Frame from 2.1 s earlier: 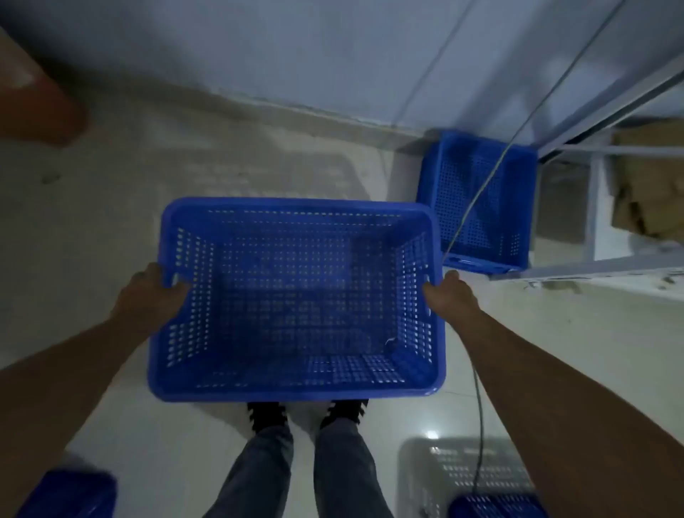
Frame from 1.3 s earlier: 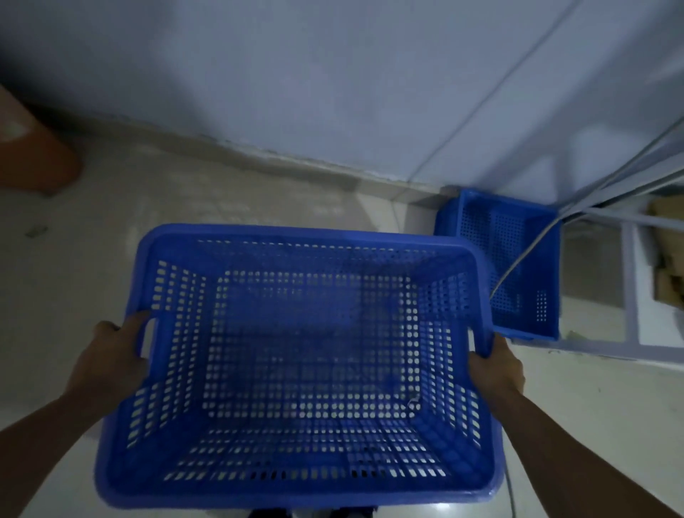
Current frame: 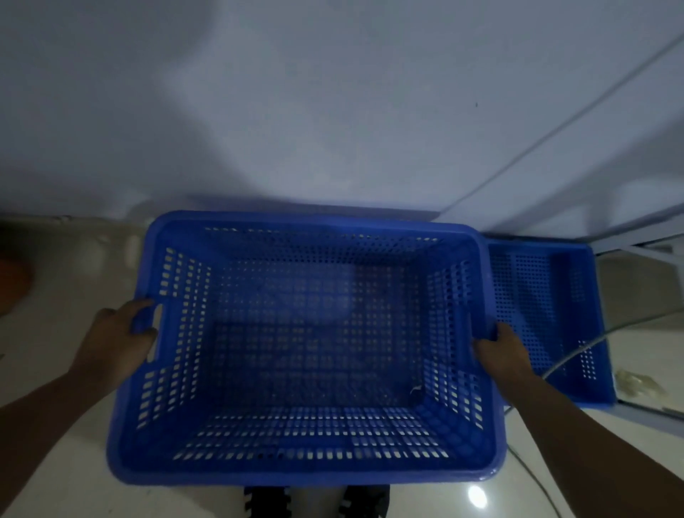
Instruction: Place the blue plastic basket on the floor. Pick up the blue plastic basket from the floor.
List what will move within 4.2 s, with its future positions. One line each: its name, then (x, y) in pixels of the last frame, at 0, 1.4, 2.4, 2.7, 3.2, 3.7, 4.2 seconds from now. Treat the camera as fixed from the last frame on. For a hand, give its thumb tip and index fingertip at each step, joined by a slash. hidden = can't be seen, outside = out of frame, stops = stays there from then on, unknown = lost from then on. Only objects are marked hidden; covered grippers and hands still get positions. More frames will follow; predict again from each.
blue perforated plastic basket: (310, 342) (312, 206) stops

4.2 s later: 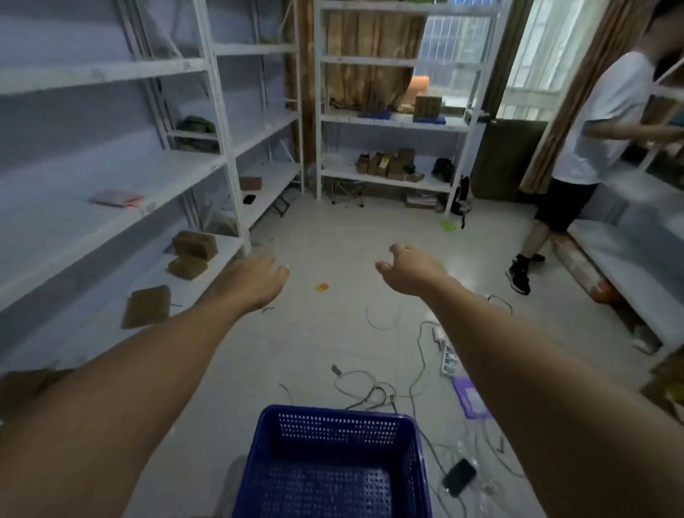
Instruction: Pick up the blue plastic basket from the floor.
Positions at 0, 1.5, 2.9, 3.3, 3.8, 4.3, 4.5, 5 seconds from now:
blue perforated plastic basket: (333, 470) (331, 488) (317, 238) (267, 186) outside hidden hidden hidden
left hand: (283, 263)/(273, 268) (248, 488)/(246, 489) (199, 218)/(190, 228) (62, 145)/(59, 156) outside unknown
right hand: (378, 260)/(394, 249) (418, 490)/(425, 475) (447, 227)/(454, 224) (417, 147)/(425, 149) (228, 147)/(242, 150) outside outside outside

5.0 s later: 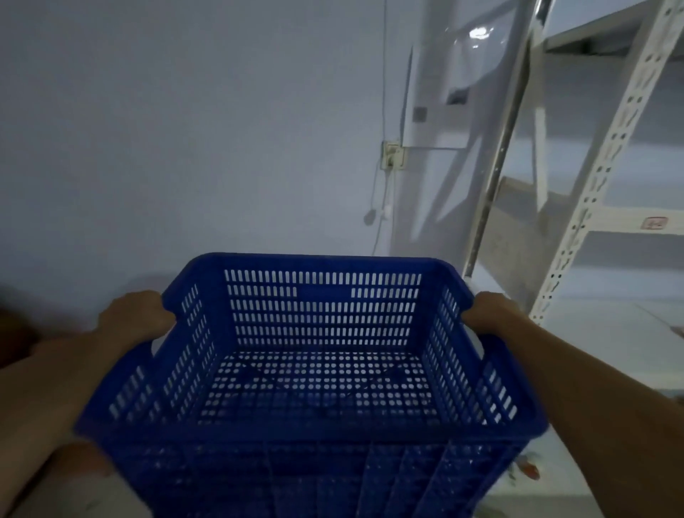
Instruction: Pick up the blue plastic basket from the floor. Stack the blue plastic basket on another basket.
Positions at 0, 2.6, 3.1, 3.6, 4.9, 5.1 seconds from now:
blue perforated plastic basket: (317, 385) (276, 397) stops
left hand: (169, 316)/(156, 333) (238, 404)/(235, 406) (273, 429)/(263, 442) (271, 431)/(262, 447) (273, 427)/(264, 442) (274, 422)/(268, 437)
right hand: (459, 319)/(471, 323) (318, 398)/(325, 399) (280, 427)/(284, 443) (281, 432)/(285, 444) (283, 431)/(285, 442) (283, 423)/(285, 435)

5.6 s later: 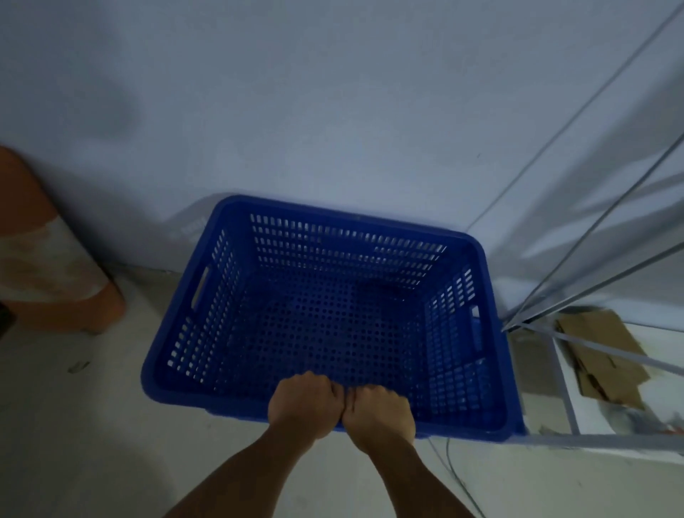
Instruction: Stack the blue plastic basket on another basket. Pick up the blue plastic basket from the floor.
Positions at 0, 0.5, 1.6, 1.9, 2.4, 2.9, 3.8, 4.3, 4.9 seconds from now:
blue perforated plastic basket: (337, 320) (339, 319) (354, 369) stops
right hand: (353, 393)/(353, 405) (352, 394)/(358, 410) outside unknown

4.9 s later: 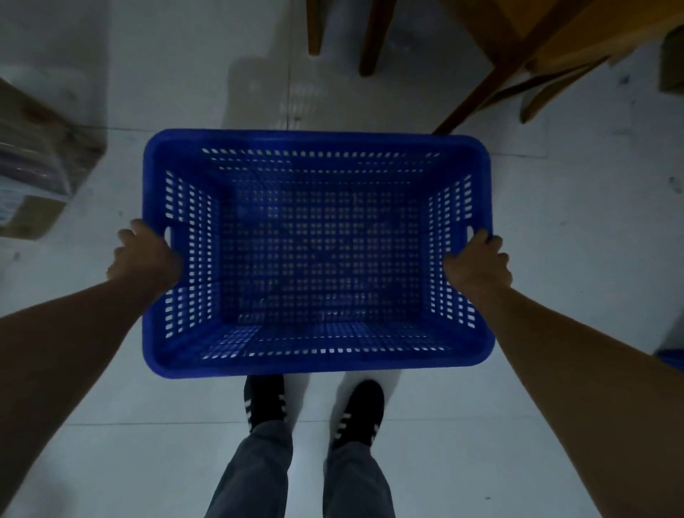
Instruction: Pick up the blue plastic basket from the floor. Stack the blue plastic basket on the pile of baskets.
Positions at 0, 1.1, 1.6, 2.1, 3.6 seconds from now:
blue perforated plastic basket: (318, 253) (292, 369) hidden hidden hidden
right hand: (449, 255)/(484, 231) outside unknown

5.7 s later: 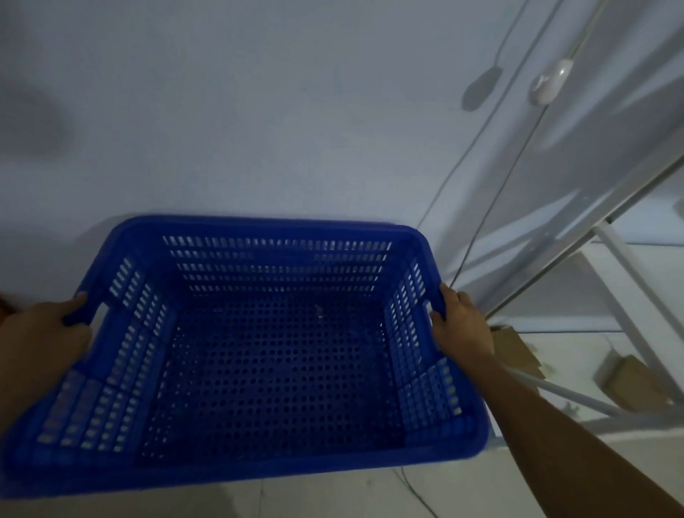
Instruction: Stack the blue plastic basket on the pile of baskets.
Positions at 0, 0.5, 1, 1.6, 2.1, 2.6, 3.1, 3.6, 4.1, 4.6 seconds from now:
blue perforated plastic basket: (267, 352) (268, 343) (265, 344) (264, 367) (266, 373) (261, 361) (260, 372) (258, 368) (258, 369) (259, 381)
right hand: (434, 311)/(442, 285) (434, 303)/(438, 282) (434, 307)/(445, 289) (303, 423)/(323, 448) (292, 426)/(308, 465) (293, 411)/(305, 451) (289, 423)/(305, 462) (290, 417)/(305, 459) (294, 415)/(307, 455) (291, 428)/(307, 457)

